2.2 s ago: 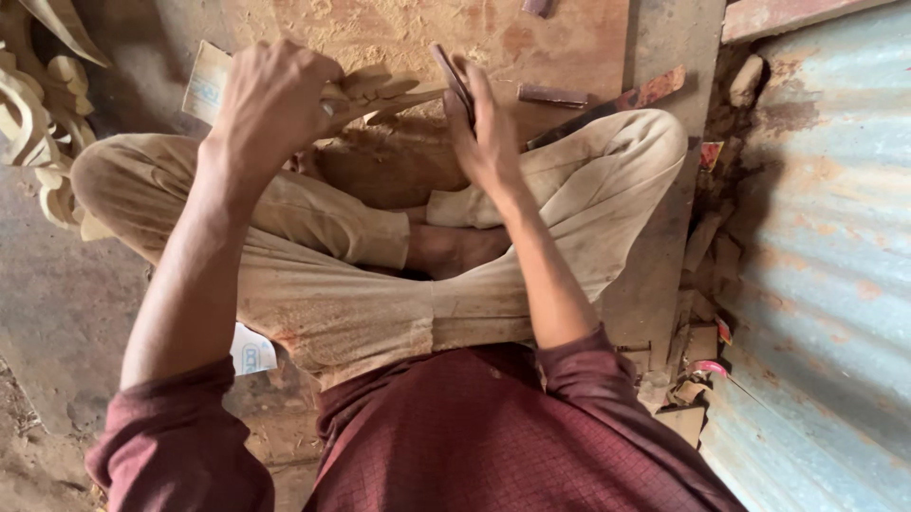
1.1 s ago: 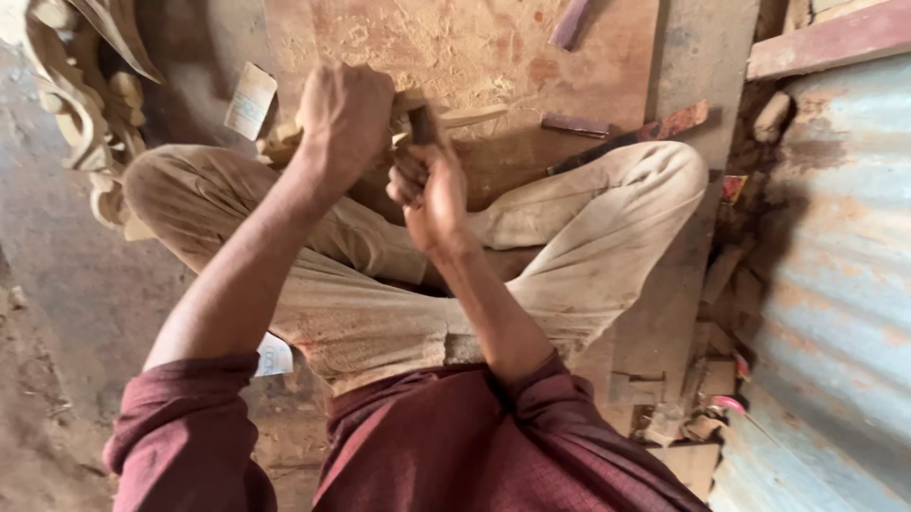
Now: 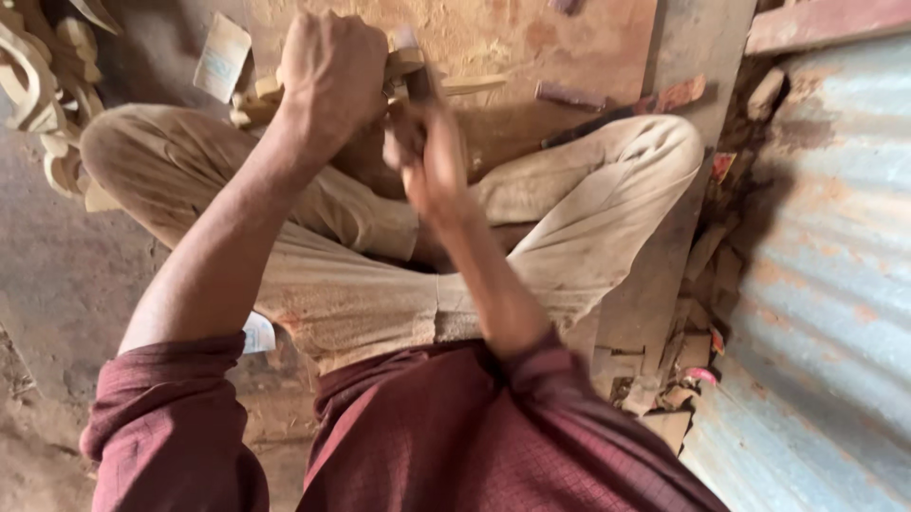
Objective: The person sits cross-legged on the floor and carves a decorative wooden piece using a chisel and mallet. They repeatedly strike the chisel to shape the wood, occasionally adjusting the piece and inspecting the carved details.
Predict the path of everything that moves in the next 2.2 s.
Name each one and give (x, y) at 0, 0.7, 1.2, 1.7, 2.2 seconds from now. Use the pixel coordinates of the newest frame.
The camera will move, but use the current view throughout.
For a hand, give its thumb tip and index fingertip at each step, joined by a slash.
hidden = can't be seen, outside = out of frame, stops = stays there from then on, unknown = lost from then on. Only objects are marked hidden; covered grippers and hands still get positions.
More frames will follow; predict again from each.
carved wooden leaf ornament: (387, 80) (392, 70) (387, 77) (386, 75) (360, 66)
flat dark sanding stick: (414, 71) (418, 52) (418, 66) (440, 61) (421, 32)
left hand: (361, 74)/(351, 70) (365, 68)/(354, 59) (367, 64)/(360, 58) (398, 50)/(383, 50) (416, 24)/(380, 35)
right hand: (413, 100)/(415, 81) (413, 90)/(427, 98) (417, 83)/(407, 62) (437, 54)/(436, 49) (424, 46)/(422, 31)

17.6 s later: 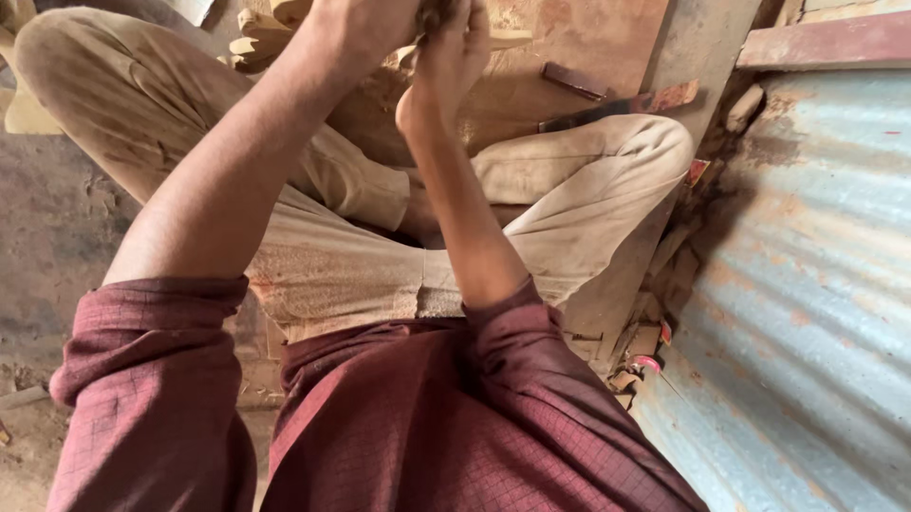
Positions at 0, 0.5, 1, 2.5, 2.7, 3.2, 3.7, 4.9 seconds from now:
carved wooden leaf ornament: hidden hidden hidden (380, 26) (383, 32) (384, 30) (394, 35) (398, 46)
flat dark sanding stick: (444, 14) (438, 29) (435, 34) outside (436, 3) (427, 33) (427, 23) (438, 39)
right hand: (443, 17)/(434, 14) (454, 32)/(446, 15) (453, 33)/(440, 19) (449, 9)/outside (454, 9)/outside (451, 21)/outside (447, 25)/(425, 16) (464, 44)/(448, 19)

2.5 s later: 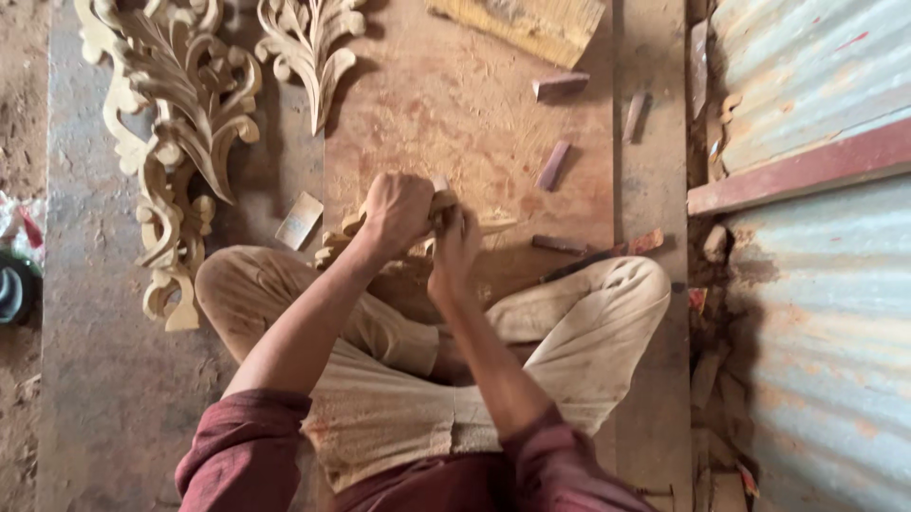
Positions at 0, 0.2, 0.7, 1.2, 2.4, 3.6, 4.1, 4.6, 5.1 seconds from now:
carved wooden leaf ornament: (410, 232) (412, 235) (414, 234) (421, 236) (424, 242) (421, 247) (391, 247) (512, 265) (431, 246)
flat dark sanding stick: (443, 206) (446, 213) (442, 230) (440, 225) (450, 233) (448, 256) (406, 347) (473, 344) (461, 324)
left hand: (433, 213)/(417, 210) (430, 213)/(417, 207) (426, 212)/(415, 212) (427, 234)/(416, 220) (427, 233)/(416, 221) (416, 235)/(406, 226) (406, 234)/(398, 228) (440, 283)/(445, 265) (409, 252)/(400, 250)
right hand: (455, 215)/(445, 209) (458, 214)/(446, 207) (457, 221)/(449, 210) (454, 224)/(439, 221) (469, 233)/(456, 220) (455, 269)/(451, 257) (437, 350)/(427, 351) (464, 340)/(460, 347) (474, 332)/(466, 320)

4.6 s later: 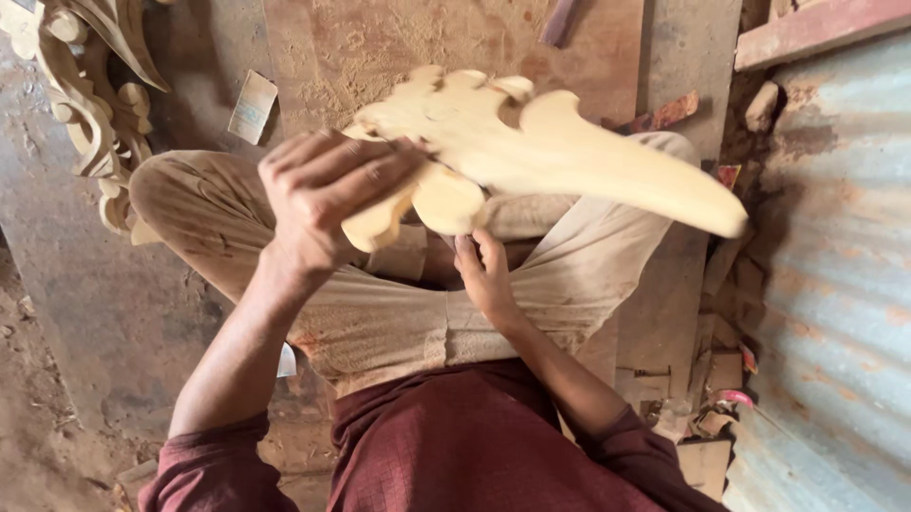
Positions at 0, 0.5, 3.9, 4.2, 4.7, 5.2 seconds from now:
carved wooden leaf ornament: (498, 145) (403, 127) hidden (396, 84) (402, 75) (402, 79)
flat dark sanding stick: (467, 239) (451, 219) (416, 108) (408, 115) (406, 94) (411, 89)
left hand: (407, 175)/(411, 150) (376, 137)/(364, 134) unknown
right hand: (457, 236)/(453, 243) (465, 227)/(456, 214) (412, 113)/(413, 104) (401, 123)/(394, 111) (405, 117)/(408, 114) (403, 117)/(406, 116)

